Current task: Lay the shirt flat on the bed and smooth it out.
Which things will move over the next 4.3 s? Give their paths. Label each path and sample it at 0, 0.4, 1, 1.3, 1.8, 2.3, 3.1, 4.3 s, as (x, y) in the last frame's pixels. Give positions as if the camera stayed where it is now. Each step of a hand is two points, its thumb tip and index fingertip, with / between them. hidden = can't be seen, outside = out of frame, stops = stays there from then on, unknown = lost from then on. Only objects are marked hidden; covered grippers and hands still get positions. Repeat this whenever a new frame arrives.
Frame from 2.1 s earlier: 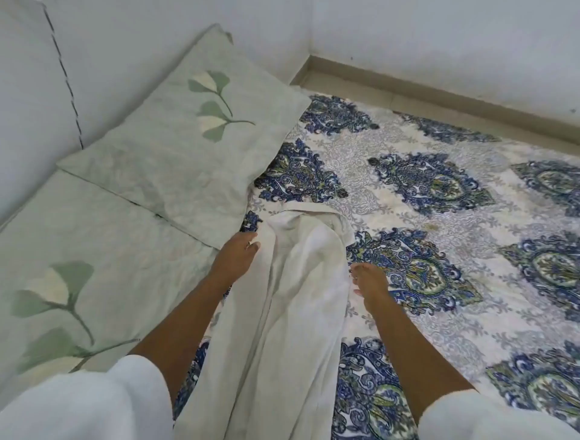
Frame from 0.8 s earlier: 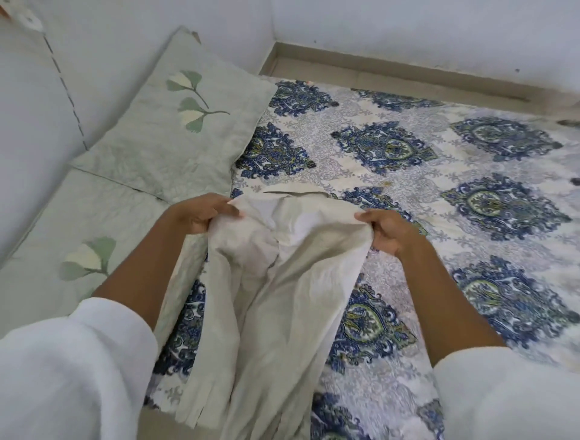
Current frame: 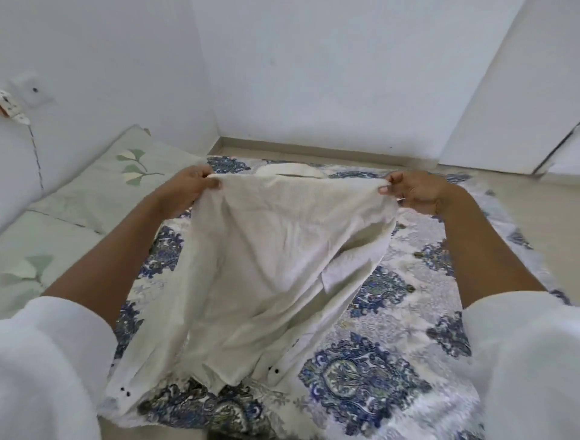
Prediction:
off-white long-sleeved shirt: (272, 272) (359, 275) (428, 380) (398, 330) (373, 279) (341, 276) (322, 263) (325, 263)
left hand: (224, 186)/(213, 183) (303, 159)/(295, 161) (322, 139)/(309, 143) (323, 157)/(314, 158) (297, 189)/(289, 190) (287, 186)/(285, 189) (281, 210)/(279, 212) (308, 205)/(310, 208)
right hand: (379, 193)/(386, 187) (488, 165)/(500, 168) outside (547, 207)/(553, 206) (451, 195)/(450, 196) (416, 232)/(418, 234) (384, 218)/(382, 219) (348, 213)/(345, 212)

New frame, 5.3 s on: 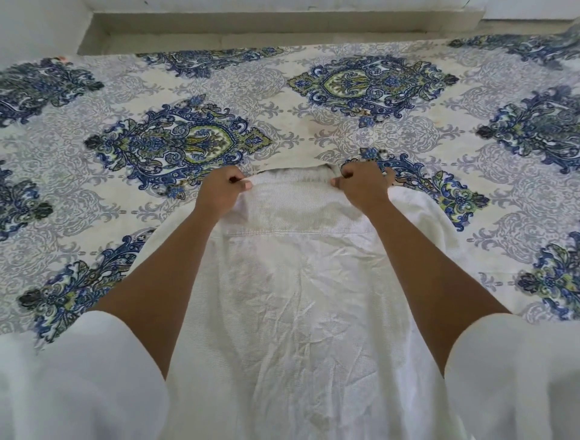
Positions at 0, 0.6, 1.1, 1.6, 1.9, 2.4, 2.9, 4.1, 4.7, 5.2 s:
off-white long-sleeved shirt: (304, 336) (301, 340) (320, 352) (302, 402) (306, 428) (313, 419) (328, 429) outside (314, 433) (312, 402)
left hand: (250, 183)/(246, 184) (221, 193)/(224, 193) (296, 269)/(299, 244) (331, 401)/(325, 356) (444, 431)/(421, 371) (441, 371)/(439, 343) (490, 415)/(480, 372) outside (396, 418)/(383, 362) (362, 329)/(342, 280)
right hand: (332, 175)/(342, 188) (385, 187)/(384, 180) (365, 266)/(363, 247) (440, 421)/(428, 381) (521, 420)/(543, 405) outside outside outside (419, 406)/(415, 365) (442, 314)/(458, 287)

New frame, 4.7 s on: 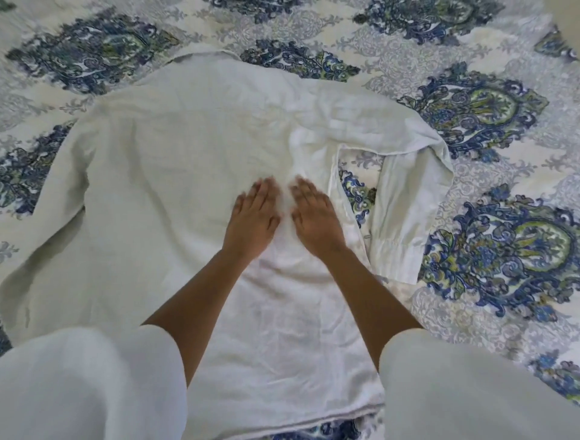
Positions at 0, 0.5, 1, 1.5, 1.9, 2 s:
off-white long-sleeved shirt: (222, 236) (225, 226) (219, 215) (225, 225) (230, 234) (236, 235)
left hand: (278, 214)/(273, 187) (255, 164)/(241, 137) (254, 144)/(242, 119) (244, 148)/(234, 127) (204, 233)/(190, 210) (231, 244)/(221, 217)
right hand: (296, 207)/(297, 186) (319, 152)/(332, 133) (263, 121)/(259, 99) (304, 136)/(315, 117) (297, 215)/(316, 196) (258, 235)/(273, 213)

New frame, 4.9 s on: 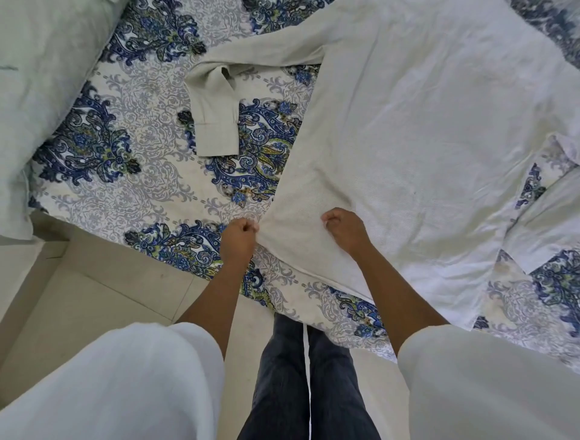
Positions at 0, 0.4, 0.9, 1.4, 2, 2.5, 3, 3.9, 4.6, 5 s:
off-white long-sleeved shirt: (417, 154) (411, 152) (411, 148) (412, 153) (410, 145) (405, 127) (398, 133) (398, 132) (393, 135) (407, 122)
left hand: (253, 227)/(257, 234) (264, 202)/(265, 206) (259, 179)/(256, 182) (329, 135)/(323, 108) (349, 56)/(349, 34) (365, 22)/(360, 19) outside outside outside (435, 7)/outside
right hand: (330, 221)/(320, 218) (335, 219)/(325, 218) (388, 177)/(382, 171) (403, 137)/(416, 128) (394, 66)/(398, 57) (421, 22)/(424, 19) (481, 8)/(475, 0) (509, 27)/(505, 29) (535, 34)/(538, 37) (477, 20)/(493, 3)

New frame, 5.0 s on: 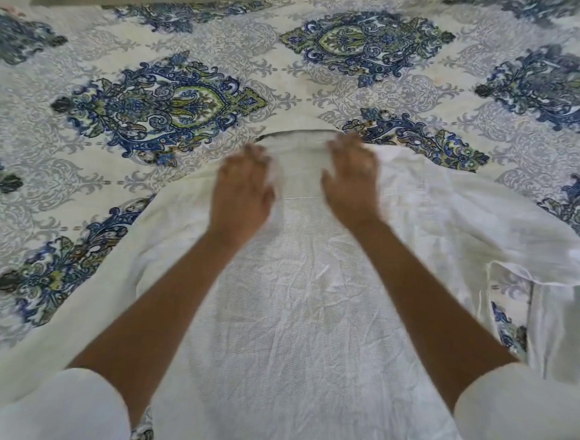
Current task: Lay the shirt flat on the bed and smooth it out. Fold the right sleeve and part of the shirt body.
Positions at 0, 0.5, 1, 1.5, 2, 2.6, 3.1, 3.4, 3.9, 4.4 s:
off-white long-sleeved shirt: (313, 327) (312, 333) (320, 338) (320, 357) (330, 370) (335, 410) (338, 418) (343, 420) (348, 419) (326, 410)
left hand: (268, 183)/(260, 162) (269, 241)/(255, 206) (276, 318)/(257, 280) (271, 403)/(241, 361) outside outside outside outside outside outside
right hand: (325, 171)/(331, 145) (293, 230)/(307, 199) (379, 319)/(402, 293) (431, 425)/(462, 398) outside outside outside outside outside outside

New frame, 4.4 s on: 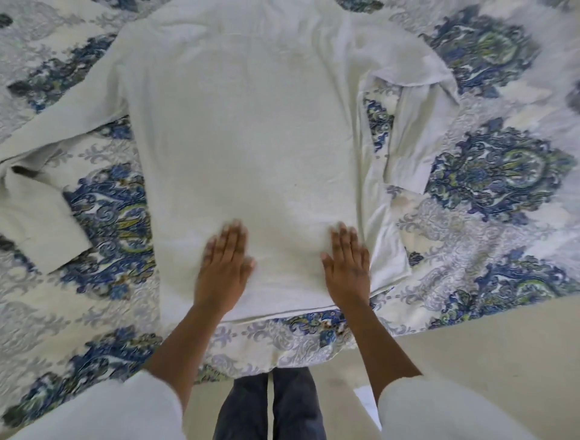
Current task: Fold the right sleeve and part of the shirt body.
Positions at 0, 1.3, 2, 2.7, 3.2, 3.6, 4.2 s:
off-white long-sleeved shirt: (252, 150) (264, 134) (271, 121) (307, 92) (314, 100) (317, 83) (275, 111)
left hand: (251, 260)/(238, 232) (366, 107)/(358, 97) (391, 80)/(388, 53) (335, 13)/(340, 22) (352, 21)/(345, 21) (389, 25)/(377, 8) (336, 46)/(319, 26)
right hand: (325, 251)/(335, 232) (423, 137)/(426, 150) (554, 70)/(549, 60) (519, 58)/(519, 56) (545, 30)/(534, 31) (431, 52)/(428, 39) (379, 46)/(378, 28)

